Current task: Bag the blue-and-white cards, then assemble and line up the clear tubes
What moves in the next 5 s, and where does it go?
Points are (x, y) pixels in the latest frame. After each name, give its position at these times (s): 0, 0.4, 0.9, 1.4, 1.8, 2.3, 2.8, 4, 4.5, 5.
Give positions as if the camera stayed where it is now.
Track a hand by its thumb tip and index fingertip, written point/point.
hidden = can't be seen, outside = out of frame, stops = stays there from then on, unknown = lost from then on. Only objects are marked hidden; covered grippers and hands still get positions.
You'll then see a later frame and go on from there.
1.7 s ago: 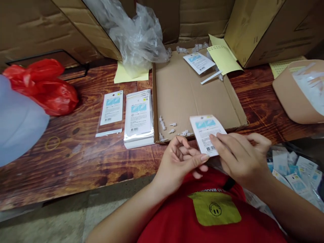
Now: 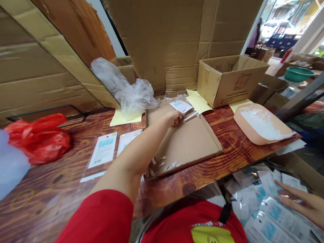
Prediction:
bagged blue-and-white card: (181, 106) (188, 126) (197, 207) (199, 221) (198, 145) (199, 146) (198, 143) (193, 143) stops
white adhesive backing strip: (191, 116) (196, 130) (184, 147) (186, 170) (199, 170) (196, 172) (197, 168) hidden hidden hidden
left hand: (187, 114)/(182, 115) (178, 125)/(176, 127) (183, 193)/(177, 171) (186, 200)/(195, 203) (181, 155)/(184, 149) (195, 166)/(193, 180) (194, 169)/(201, 174) (194, 172)/(188, 175) (192, 164)/(196, 157) (187, 161)/(195, 157)
right hand: (277, 193)/(269, 188) (215, 146)/(216, 122) (198, 166)/(196, 163) (201, 193)/(197, 193) (214, 150)/(204, 154) (196, 172)/(199, 173) (198, 169)/(198, 169) unknown

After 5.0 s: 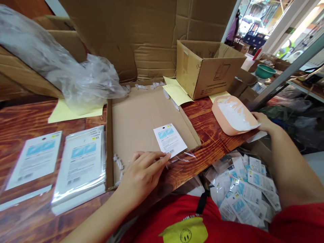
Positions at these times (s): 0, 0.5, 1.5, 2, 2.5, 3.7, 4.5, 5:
bagged blue-and-white card: (170, 140) (170, 140) (170, 140) (170, 140) (170, 146) (178, 168) (178, 165) (167, 211)
smartphone in dark red case: hidden hidden (297, 126) (266, 117) hidden hidden hidden (280, 166)
left hand: (162, 162)/(172, 157) (159, 162)/(169, 156) (162, 164)/(169, 157) (159, 162)/(169, 156) (157, 165)/(163, 160) (170, 196)/(167, 204) (176, 197)/(163, 185) (186, 228)/(182, 202)

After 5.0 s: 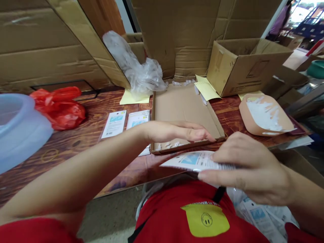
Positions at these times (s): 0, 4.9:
right hand: (221, 176)/(197, 176) (177, 133)/(177, 134)

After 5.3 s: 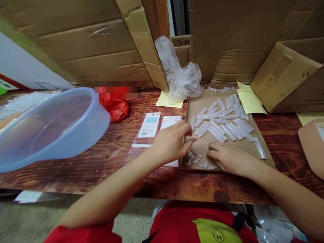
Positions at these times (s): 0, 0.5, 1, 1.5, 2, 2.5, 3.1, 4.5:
clear plastic tube: hidden (208, 122) (225, 124) (219, 124) (209, 148) (204, 153) (204, 153) hidden
clear plastic tube: hidden hidden hidden hidden hidden (217, 136) (209, 115) (210, 148)
left hand: (191, 139)/(187, 138) (209, 126)/(205, 125) (226, 121)/(220, 124) (226, 126)/(215, 126) (211, 146)/(209, 142) (212, 139)/(212, 140) (207, 120)/(207, 120) (210, 153)/(210, 151)
right hand: (213, 157)/(210, 160) (226, 136)/(223, 137) (238, 128)/(238, 126) (231, 131)/(231, 132) (221, 163)/(218, 167) (224, 164)/(222, 165) (232, 161)/(226, 164) (225, 134)/(222, 130)

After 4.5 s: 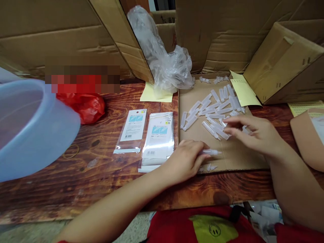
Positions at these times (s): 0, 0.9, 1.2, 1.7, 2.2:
clear plastic tube: (209, 153) (204, 160) (204, 160) (204, 160) hidden
clear plastic tube: hidden (193, 122) (193, 149) (196, 151) (201, 158)
left hand: (208, 155)/(207, 153) (203, 130)/(196, 128) (201, 153)/(190, 147) (198, 155)/(193, 151) (204, 160)/(198, 158)
right hand: (224, 133)/(220, 129) (216, 165)/(208, 172) (215, 164)/(211, 170) (217, 152)/(209, 151) (215, 156)/(214, 163)

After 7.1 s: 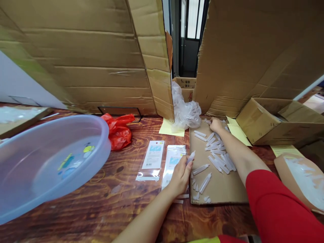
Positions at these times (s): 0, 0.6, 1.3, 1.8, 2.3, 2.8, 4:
clear plastic tube: (191, 158) (202, 166) (213, 180) (211, 186) (218, 183) (246, 195) (246, 195)
clear plastic tube: (200, 169) (200, 169) (200, 169) (200, 169) (200, 169) (203, 165) (202, 160)
left hand: (191, 161)/(193, 164) (202, 168)/(203, 170) (213, 184)/(210, 189) (216, 188)/(209, 193) (210, 182)/(212, 176) (202, 168)/(201, 167) (201, 163)/(198, 166)
right hand: (205, 122)/(207, 121) (208, 164)/(204, 163) (218, 181)/(218, 183) (218, 185)/(220, 190) (228, 181)/(232, 192) (222, 168)/(222, 169) (210, 159)/(210, 157)

